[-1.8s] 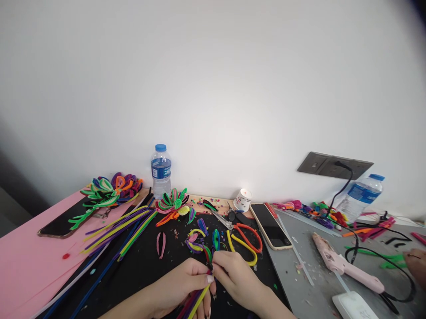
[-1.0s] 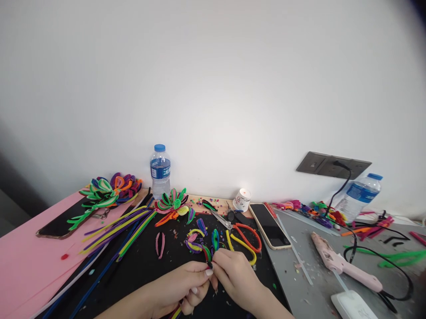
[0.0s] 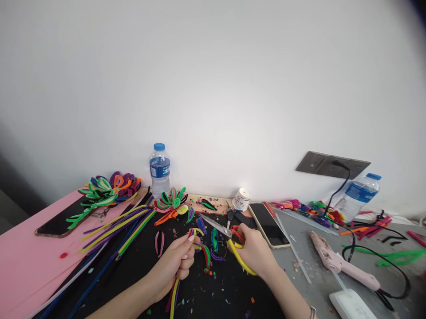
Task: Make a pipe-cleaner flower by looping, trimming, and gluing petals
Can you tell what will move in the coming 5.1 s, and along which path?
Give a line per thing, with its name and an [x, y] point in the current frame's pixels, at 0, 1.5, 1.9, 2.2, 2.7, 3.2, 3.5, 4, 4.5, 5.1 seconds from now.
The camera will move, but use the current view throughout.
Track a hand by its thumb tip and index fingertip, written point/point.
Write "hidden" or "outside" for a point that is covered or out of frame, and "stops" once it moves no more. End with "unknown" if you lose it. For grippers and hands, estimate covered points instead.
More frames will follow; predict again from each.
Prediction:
red and yellow handled scissors: [233, 239] [223, 250] [224, 251] [227, 254] [232, 257] [226, 251] [230, 246] [224, 249] [224, 251] [230, 256]
yellow pipe cleaner: [174, 294] [174, 299] [173, 299] [170, 299] [164, 297] [167, 288] [169, 286] [172, 283] [171, 283] [164, 289]
purple pipe cleaner: [178, 294] [177, 299] [176, 299] [174, 299] [169, 295] [170, 289] [166, 287] hidden hidden hidden
magenta pipe cleaner: [169, 300] [168, 302] [168, 302] [165, 301] [163, 297] [162, 294] [163, 292] [169, 282] [167, 283] [159, 291]
left hand: [195, 235]/[199, 243] [197, 238]/[200, 246] [196, 237]/[201, 245] [197, 238]/[201, 246] [198, 240]/[203, 253] [192, 231]/[198, 243] [193, 232]/[200, 240] [194, 232]/[198, 238] [195, 234]/[192, 250] [197, 235]/[192, 256]
right hand: [234, 242]/[240, 241] [222, 255]/[230, 251] [221, 258]/[230, 254] [224, 263]/[236, 261] [228, 269]/[244, 266] [226, 265]/[237, 254] [227, 253]/[237, 249] [222, 257]/[232, 252] [221, 260]/[232, 254] [223, 265]/[239, 264]

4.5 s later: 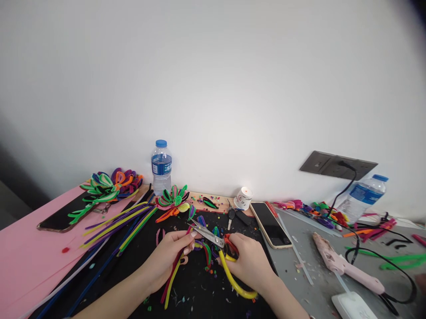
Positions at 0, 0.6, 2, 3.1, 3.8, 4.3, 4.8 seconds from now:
red and yellow handled scissors: [225, 250] [231, 255] [230, 255] [227, 248] [228, 250] [236, 234] [239, 232]
yellow pipe cleaner: [172, 281] [165, 287] [156, 293] [181, 275] [178, 277] [174, 280] [163, 307]
purple pipe cleaner: hidden hidden hidden [177, 279] [175, 277] [166, 299] [171, 306]
magenta pipe cleaner: [168, 281] [159, 288] [188, 233] [171, 284] [171, 284] [184, 241] [199, 259]
left hand: [196, 232]/[193, 248] [198, 234]/[193, 255] [198, 234]/[198, 242] [198, 231]/[195, 245] [201, 238]/[199, 253] [202, 242]/[201, 256] [216, 265]/[201, 289]
right hand: [223, 259]/[233, 253] [224, 265]/[241, 264] [225, 264]/[240, 262] [226, 255]/[235, 252] [227, 262]/[235, 253] [239, 239]/[241, 235] [219, 254]/[222, 268]

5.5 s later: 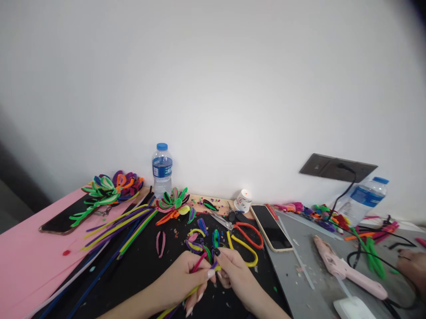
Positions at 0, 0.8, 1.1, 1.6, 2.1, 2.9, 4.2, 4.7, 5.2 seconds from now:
yellow pipe cleaner: [189, 294] [184, 293] [196, 294] [193, 290] [200, 294] hidden [216, 273] [203, 287] [189, 303]
purple pipe cleaner: [174, 311] [174, 311] [180, 303] [188, 291] [197, 285] hidden [212, 269] hidden hidden
magenta pipe cleaner: [198, 263] [197, 257] [199, 262] [164, 314] hidden hidden [210, 267] hidden hidden
left hand: [217, 269]/[211, 288] [213, 261]/[207, 280] [215, 264]/[215, 276] [212, 255]/[217, 274] [212, 259]/[215, 280] [215, 269]/[212, 288] [216, 271]/[211, 291] [213, 264]/[213, 281] [216, 274]/[214, 293]
right hand: [217, 250]/[222, 270] [211, 259]/[215, 260] [213, 258]/[218, 261] [211, 255]/[218, 259] [209, 258]/[214, 261] [215, 260]/[218, 273] [212, 255]/[218, 268] [211, 259]/[218, 274] [211, 266]/[217, 280]

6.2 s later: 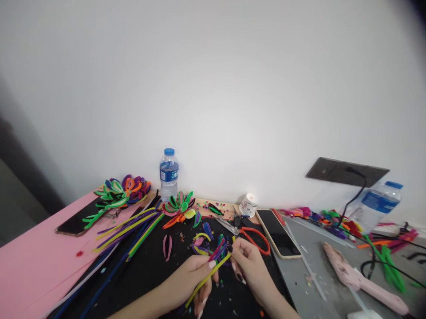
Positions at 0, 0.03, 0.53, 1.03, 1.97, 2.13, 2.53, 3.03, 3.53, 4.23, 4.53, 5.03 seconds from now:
yellow pipe cleaner: [206, 279] [206, 278] [226, 278] [224, 280] [208, 281] [212, 286] [213, 269] [212, 282] [213, 286] stops
purple pipe cleaner: [220, 254] [220, 254] [209, 240] [200, 228] [158, 267] stops
magenta pipe cleaner: [216, 253] [216, 252] [190, 238] [198, 231] [163, 272] stops
left hand: [216, 259]/[218, 278] [215, 258]/[216, 277] [184, 243]/[180, 255] [194, 236]/[196, 247] [216, 268]/[210, 278] [223, 283]/[213, 293] [213, 253]/[208, 266] [215, 261]/[201, 271] [214, 264]/[199, 272] [216, 271]/[200, 276] [216, 269]/[199, 276] [214, 266]/[199, 274]
right hand: [231, 244]/[236, 256] [232, 242]/[237, 255] [241, 235]/[242, 249] [239, 238]/[240, 251] [230, 246]/[236, 258] [227, 249]/[233, 264] [224, 253]/[226, 266] [222, 290]/[221, 281] [217, 283]/[219, 287] [222, 301]/[227, 297] [221, 291]/[229, 295] [217, 283]/[224, 297]

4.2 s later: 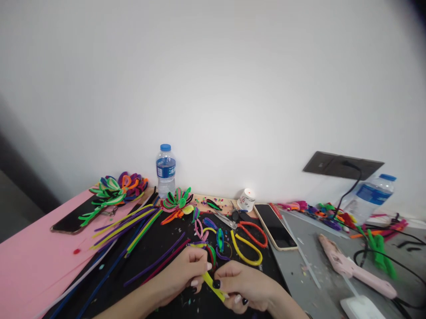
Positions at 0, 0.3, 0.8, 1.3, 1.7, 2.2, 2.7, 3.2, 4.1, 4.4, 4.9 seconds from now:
yellow pipe cleaner: [212, 284] [213, 282] [212, 281] [212, 282] [213, 268] [213, 256] [206, 274] [217, 252] [214, 252] stops
left hand: [215, 265]/[198, 270] [215, 262]/[198, 270] [212, 260]/[198, 268] [214, 259]/[198, 268] [209, 251]/[198, 265] [207, 244]/[201, 259] [214, 256]/[211, 271] [207, 248]/[202, 256] [209, 253]/[213, 248] stops
right hand: [221, 293]/[226, 289] [219, 283]/[228, 287] [216, 276]/[222, 289] [219, 285]/[228, 286] [219, 265]/[225, 286] [225, 250]/[232, 265] [221, 258]/[232, 272] [229, 246]/[238, 263] [225, 247]/[231, 264] [220, 253]/[221, 250] [221, 248]/[224, 251]

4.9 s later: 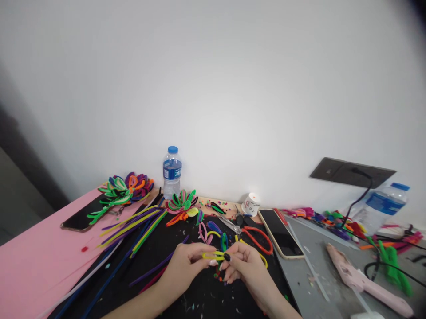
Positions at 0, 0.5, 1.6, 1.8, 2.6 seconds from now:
yellow pipe cleaner: [216, 256] [219, 255] [222, 245] [222, 244] [208, 257]
purple pipe cleaner: [159, 266] [159, 266] [184, 233] [188, 225] [222, 276]
left hand: [215, 261]/[218, 254] [214, 258]/[218, 256] [180, 245]/[180, 247] [185, 232]/[184, 234] [216, 256]/[223, 248]
right hand: [226, 253]/[228, 257] [228, 250]/[232, 256] [234, 242]/[236, 249] [234, 242]/[238, 249] [223, 260]/[223, 263]

